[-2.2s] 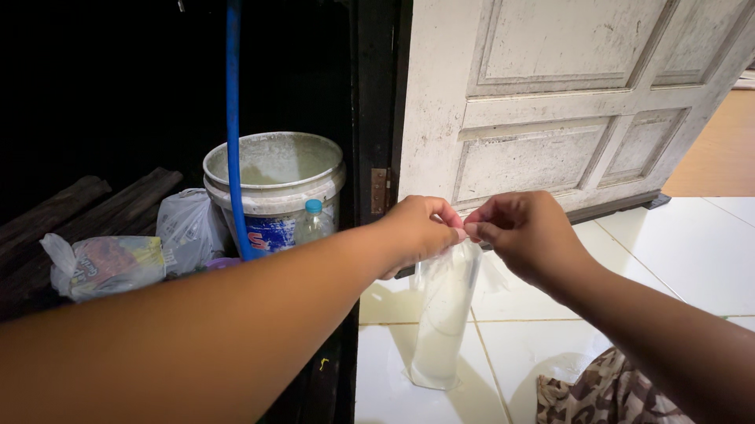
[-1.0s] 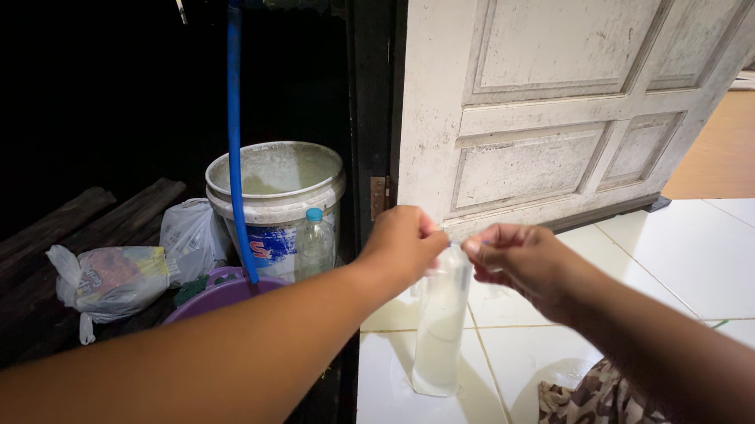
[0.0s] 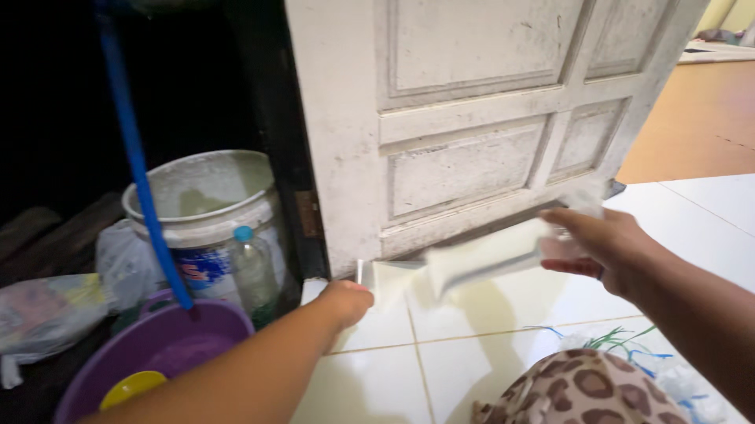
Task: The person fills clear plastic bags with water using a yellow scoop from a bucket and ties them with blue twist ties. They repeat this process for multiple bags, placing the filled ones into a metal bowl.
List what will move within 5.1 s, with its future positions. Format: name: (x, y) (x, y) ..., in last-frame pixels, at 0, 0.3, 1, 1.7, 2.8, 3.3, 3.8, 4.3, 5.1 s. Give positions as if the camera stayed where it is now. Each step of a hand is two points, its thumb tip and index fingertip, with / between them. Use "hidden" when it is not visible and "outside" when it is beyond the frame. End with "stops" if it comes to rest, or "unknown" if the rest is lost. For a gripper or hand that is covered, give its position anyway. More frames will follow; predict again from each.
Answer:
water-filled clear plastic bag: (495, 254) (558, 270) (524, 251) (524, 251) (524, 251) hidden hidden hidden hidden
clear plastic bag: (389, 283) (405, 283) (423, 256) (366, 236) (218, 319) (151, 356) (103, 361) (45, 370) (63, 368)
yellow plastic scoop cup: (133, 392) (133, 392) (133, 392) (133, 392) (133, 392) (133, 392) (133, 392) (133, 392) (173, 341)
left hand: (371, 300)/(369, 298) (380, 305)/(378, 303) (404, 246)/(388, 242) (302, 243)/(289, 244) (195, 281)/(199, 283) (81, 302)/(65, 288) (34, 292)/(42, 290) outside/(11, 310) (29, 296)/(54, 292)
right hand: (550, 216)/(560, 227) (604, 276)/(594, 283) (479, 274)/(473, 280) (433, 234)/(427, 239) (195, 264)/(200, 280) (111, 283)/(120, 288) (133, 277)/(127, 294) (202, 334)/(222, 339) (245, 338)/(256, 327)

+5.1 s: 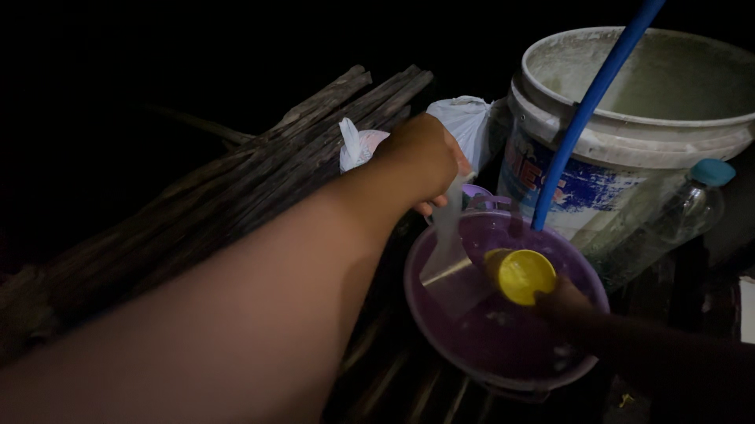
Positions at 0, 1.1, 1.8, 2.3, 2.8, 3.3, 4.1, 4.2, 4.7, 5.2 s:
clear plastic bag: (449, 257) (494, 258) (504, 264) (508, 269) (517, 270) (518, 271) (476, 266) (469, 262) (479, 262) (502, 265)
yellow plastic scoop cup: (526, 277) (670, 146) (723, 37) (720, 5) outside outside (563, 282) (557, 293) (537, 318) (679, 150)
left hand: (448, 169)/(464, 173) (501, 198)/(526, 181) (522, 203)/(542, 180) (528, 205)/(546, 182) (532, 208)/(549, 181) (547, 223)/(544, 193) (442, 235)/(437, 228) (444, 231)/(434, 225) (466, 235)/(490, 216) (506, 237)/(516, 212)
right hand: (536, 294)/(540, 285) (667, 127)/(649, 145) (702, 31)/(684, 31) (709, 2)/outside outside outside (580, 307)/(571, 296) (570, 315)/(569, 312) (566, 316)/(572, 337) (673, 153)/(653, 168)

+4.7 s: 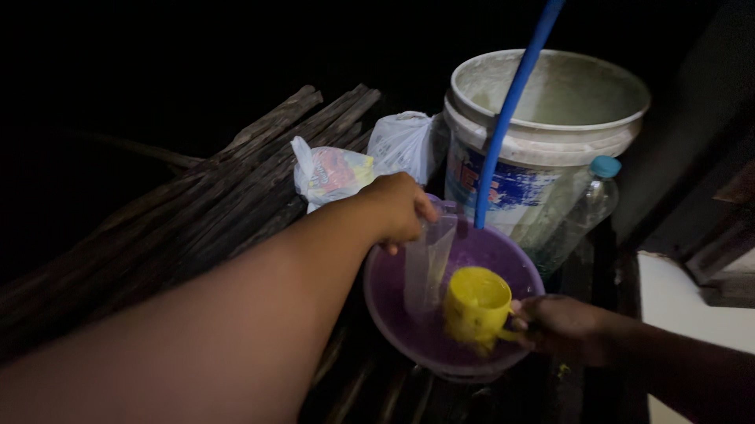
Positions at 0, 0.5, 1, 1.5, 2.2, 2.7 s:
clear plastic bag: (427, 261) (448, 262) (442, 269) (440, 273) stops
yellow plastic scoop cup: (478, 305) (528, 152) (522, 99) (530, 66) (537, 29) (506, 276)
left hand: (412, 237)/(433, 218) (448, 235)/(456, 213) (448, 234)/(451, 219) (444, 240)/(448, 220) (442, 245)/(447, 221) (460, 255)/(442, 222)
right hand: (511, 304)/(517, 323) (573, 152)/(561, 166) (577, 92)/(569, 110) (580, 62)/(587, 72) (573, 68)/(595, 56) (521, 289)/(514, 286)

